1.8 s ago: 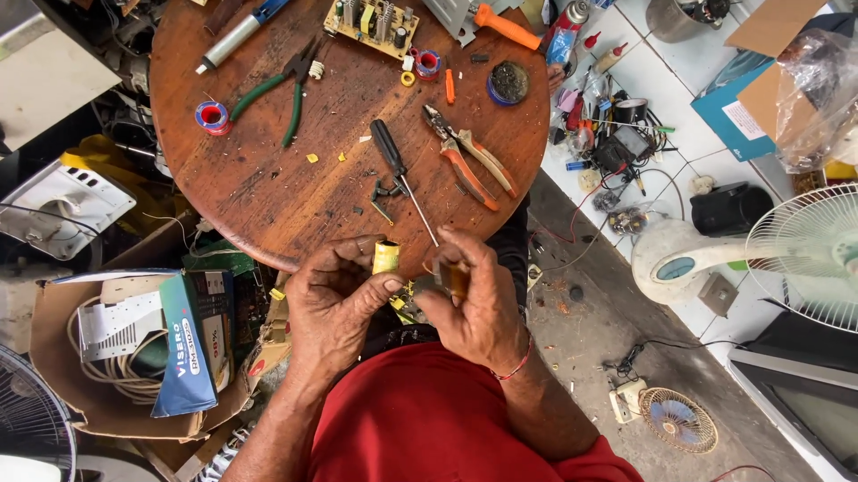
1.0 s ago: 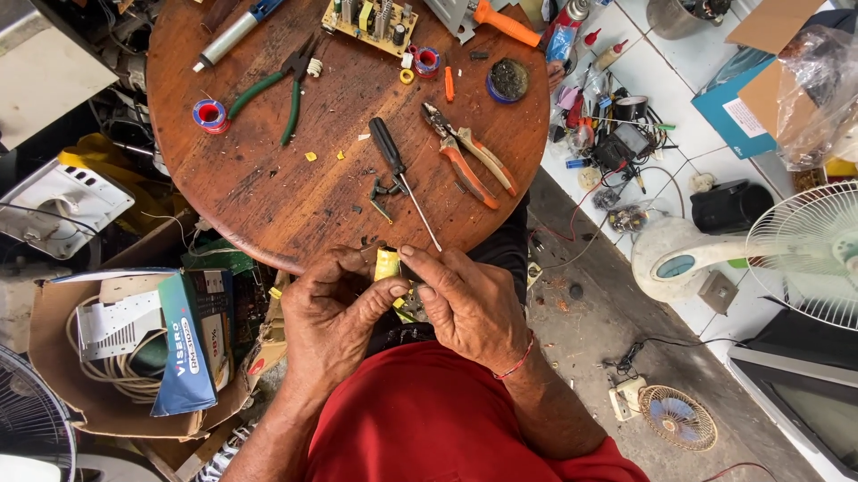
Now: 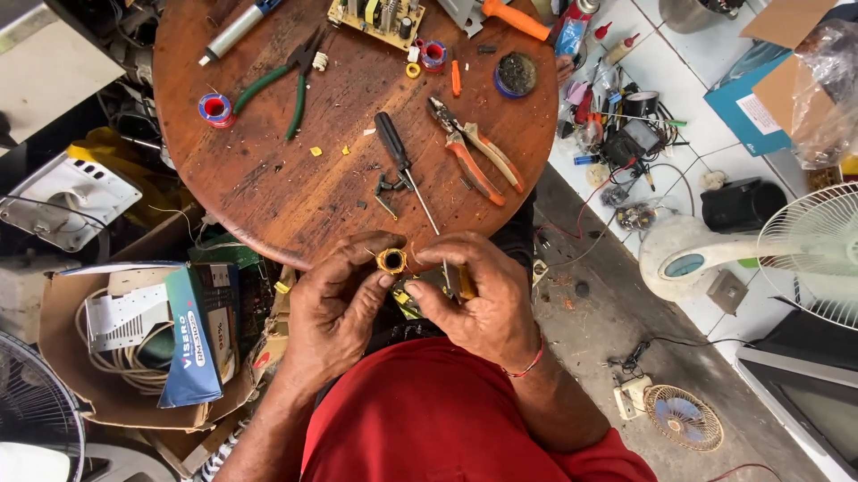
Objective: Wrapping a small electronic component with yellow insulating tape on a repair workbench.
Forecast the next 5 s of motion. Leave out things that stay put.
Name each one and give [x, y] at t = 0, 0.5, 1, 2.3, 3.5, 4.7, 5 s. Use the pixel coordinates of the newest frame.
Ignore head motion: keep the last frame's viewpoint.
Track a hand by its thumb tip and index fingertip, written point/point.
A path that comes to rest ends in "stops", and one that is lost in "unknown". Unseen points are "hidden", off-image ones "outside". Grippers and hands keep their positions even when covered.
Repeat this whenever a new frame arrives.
small yellow-taped transformer coil: [391, 261] [391, 262] [392, 261] [390, 270] [368, 255] [366, 259] [369, 267]
yellow-handled utility knife: [457, 281] [453, 279] [457, 275] [452, 302] [391, 274] [392, 285] [421, 277]
left hand: [393, 273]/[395, 245] [399, 280]/[391, 242] [400, 282]/[387, 243] [383, 278]/[385, 246] [356, 265]/[377, 229] [358, 272]/[372, 232] [362, 277]/[382, 233]
right hand: [413, 278]/[420, 249] [412, 271]/[415, 258] [421, 264]/[422, 251] [418, 287]/[421, 284] [419, 291]/[386, 262] [411, 296]/[379, 272] [440, 290]/[409, 254]

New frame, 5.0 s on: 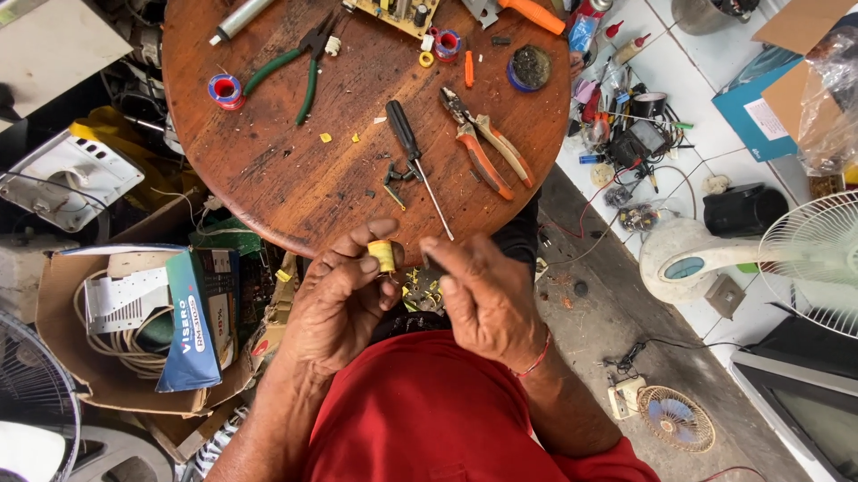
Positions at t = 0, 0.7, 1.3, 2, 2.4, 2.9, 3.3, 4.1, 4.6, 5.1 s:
small yellow-taped transformer coil: [381, 256] [379, 248] [383, 259] [387, 262] [384, 273] [389, 271] [393, 271] [402, 276] [402, 258] [414, 262]
yellow-handled utility knife: [434, 266] [428, 274] [422, 271] [409, 283] [409, 288] [409, 277] [425, 269] [430, 269] [431, 273] [442, 266]
left hand: [374, 265]/[394, 222] [384, 264]/[380, 219] [394, 273]/[384, 236] [404, 276]/[385, 240] [395, 289]/[372, 261] [403, 283]/[376, 264] [395, 283]/[393, 253] [393, 269]/[410, 243] [405, 270]/[393, 244] [419, 273]/[411, 249]
right hand: [452, 280]/[422, 243] [440, 274]/[416, 252] [426, 282]/[404, 250] [416, 297]/[398, 249] [409, 305]/[394, 262] [426, 284]/[401, 257] [439, 279]/[419, 254] [444, 275]/[424, 250] [441, 286]/[420, 253] [456, 280]/[433, 250]

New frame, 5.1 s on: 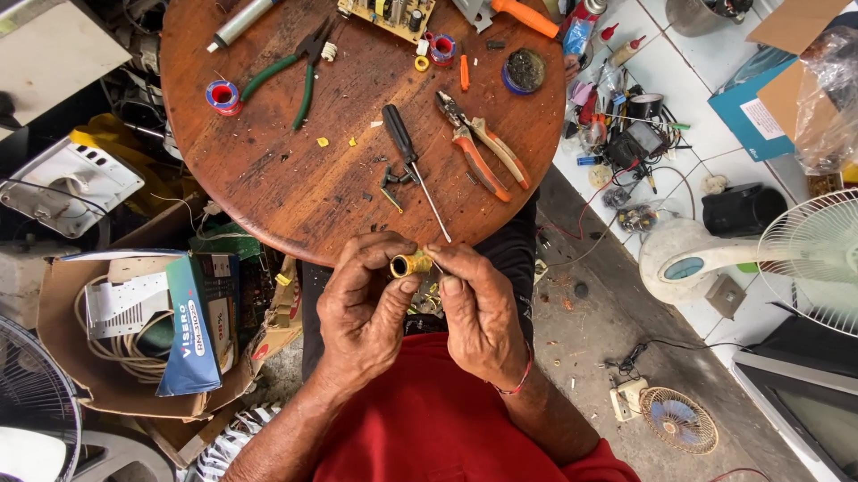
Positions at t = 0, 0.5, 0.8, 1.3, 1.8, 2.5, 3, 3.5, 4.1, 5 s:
small yellow-taped transformer coil: [409, 264] [400, 275] [404, 279] [401, 278] [405, 264] [430, 294] [435, 303] [442, 272] [446, 269] [430, 273]
yellow-handled utility knife: [437, 268] [468, 287] [467, 283] [460, 276] [471, 268] [485, 313] [505, 337] [490, 291] [488, 297] [530, 289]
short curled strip of yellow tape: hidden hidden hidden hidden hidden hidden [449, 318] hidden hidden [466, 276]
left hand: [413, 274]/[406, 251] [409, 291]/[397, 261] [414, 284]/[405, 263] [407, 287]/[407, 269] [424, 280]/[409, 247] [432, 314]/[435, 295] [421, 311]/[443, 309] [451, 294]/[444, 253] [450, 279]/[460, 252] [443, 293]/[448, 253]
right hand: [450, 281]/[428, 252] [417, 313]/[423, 254] [430, 268]/[419, 266] [427, 255]/[423, 258] [439, 253]/[432, 259] [445, 308]/[453, 326] [454, 321]/[472, 326] [456, 274]/[478, 296] [453, 287]/[472, 312] [481, 282]/[487, 308]

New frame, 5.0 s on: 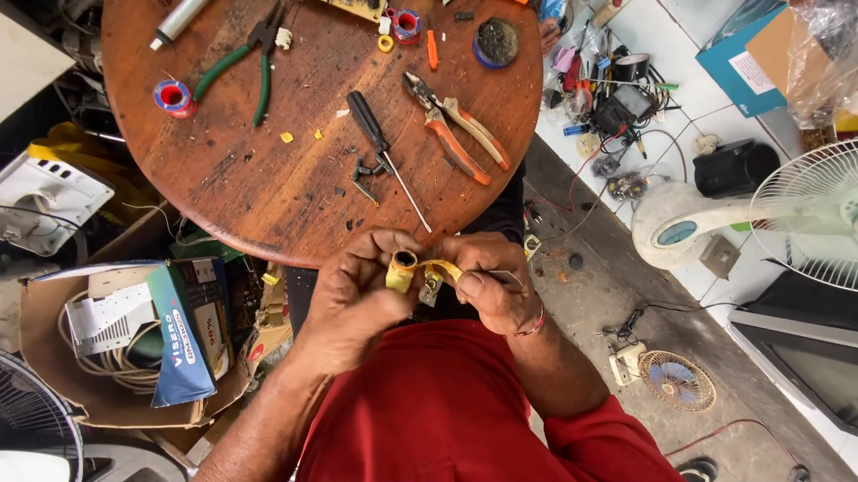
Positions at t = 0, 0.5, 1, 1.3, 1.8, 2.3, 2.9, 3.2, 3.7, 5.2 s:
small yellow-taped transformer coil: [401, 270] [368, 242] [358, 251] [367, 256] [349, 240] [337, 249] [338, 259] [336, 262] [345, 266] [338, 263]
yellow-handled utility knife: [507, 278] [487, 263] [444, 253] [423, 260] [445, 248] [426, 359] [369, 290] [357, 287] stops
short curled strip of yellow tape: [441, 269] [440, 269] [332, 189] stops
left hand: [414, 292]/[420, 247] [351, 246]/[381, 230] [346, 257]/[381, 230] [373, 273]/[368, 230] [356, 255]/[352, 214] [328, 263]/[329, 243] [329, 279]/[320, 259] [334, 288]/[327, 258] [347, 301]/[330, 249] [309, 251]/[341, 244]
right hand: [454, 276]/[464, 301] [445, 261]/[448, 274] [395, 241]/[380, 235] [381, 248]/[371, 241] [413, 244]/[406, 233] [422, 336]/[392, 318] [381, 303]/[372, 246] [369, 305]/[356, 257] [364, 302]/[342, 269] [364, 300]/[346, 269]

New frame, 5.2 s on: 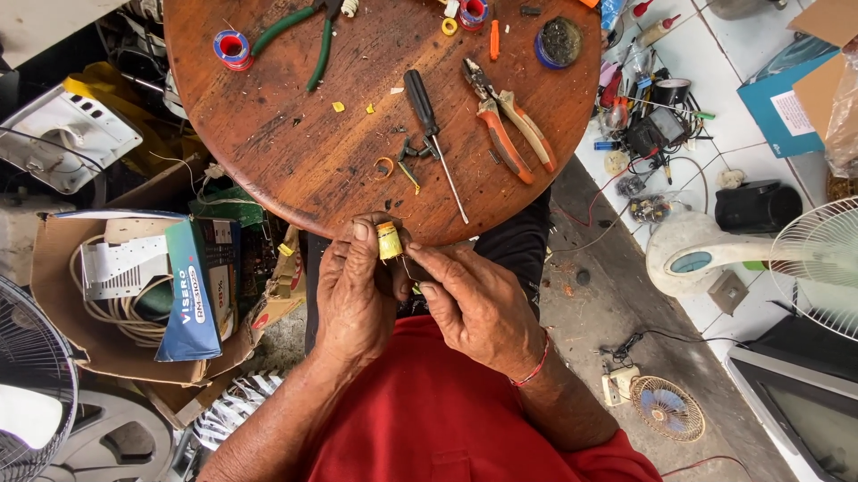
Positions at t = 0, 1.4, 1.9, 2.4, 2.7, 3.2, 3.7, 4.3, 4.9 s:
small yellow-taped transformer coil: [389, 241] [393, 247] [396, 250] [398, 251] [397, 249] [396, 252] [407, 256] [407, 244] [408, 252]
yellow-handled utility knife: [406, 268] [409, 276] [407, 274] [408, 274] [405, 277] [408, 275] [442, 264] [442, 271] [468, 261]
left hand: [364, 224]/[393, 223] [377, 230]/[389, 228] [381, 232]/[391, 233] [382, 233]/[391, 234] [385, 233]/[392, 232] [379, 234]/[387, 233] [410, 266]/[400, 239] [419, 263]/[416, 228] [419, 263]/[412, 230]
right hand: [418, 282]/[403, 248] [420, 291]/[403, 252] [419, 288]/[397, 254] [420, 288]/[398, 258] [416, 291]/[396, 254] [421, 287]/[398, 260] [461, 273]/[436, 241] [457, 281]/[437, 244] [486, 271]/[467, 236]

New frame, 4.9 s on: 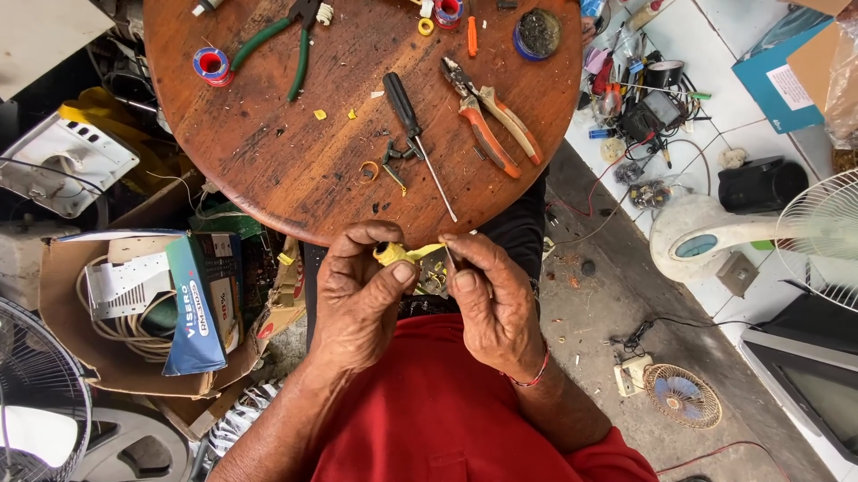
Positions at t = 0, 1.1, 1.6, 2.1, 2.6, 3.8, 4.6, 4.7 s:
small yellow-taped transformer coil: [391, 254] [394, 264] [407, 263] [407, 254] [414, 261] [398, 262] [400, 256] [391, 259]
yellow-handled utility knife: [450, 260] [457, 292] [477, 290] [479, 287] [473, 288] [491, 281] [527, 264] [523, 263]
long strip of yellow tape: [425, 250] [425, 284] [452, 278] [454, 269] [461, 262] [463, 257] [486, 237] [482, 236]
left hand: [401, 265]/[395, 232] [400, 273]/[399, 237] [413, 275]/[410, 236] [408, 264]/[411, 221] [425, 277]/[417, 249] [401, 282]/[410, 240] [396, 265]/[408, 237] [383, 262]/[404, 235]
right hand: [468, 269]/[448, 235] [413, 286]/[411, 263] [439, 263]/[434, 268] [451, 260]/[448, 261] [463, 257]/[461, 262] [484, 247]/[486, 252] [533, 226]/[535, 230] [527, 225]/[530, 232]

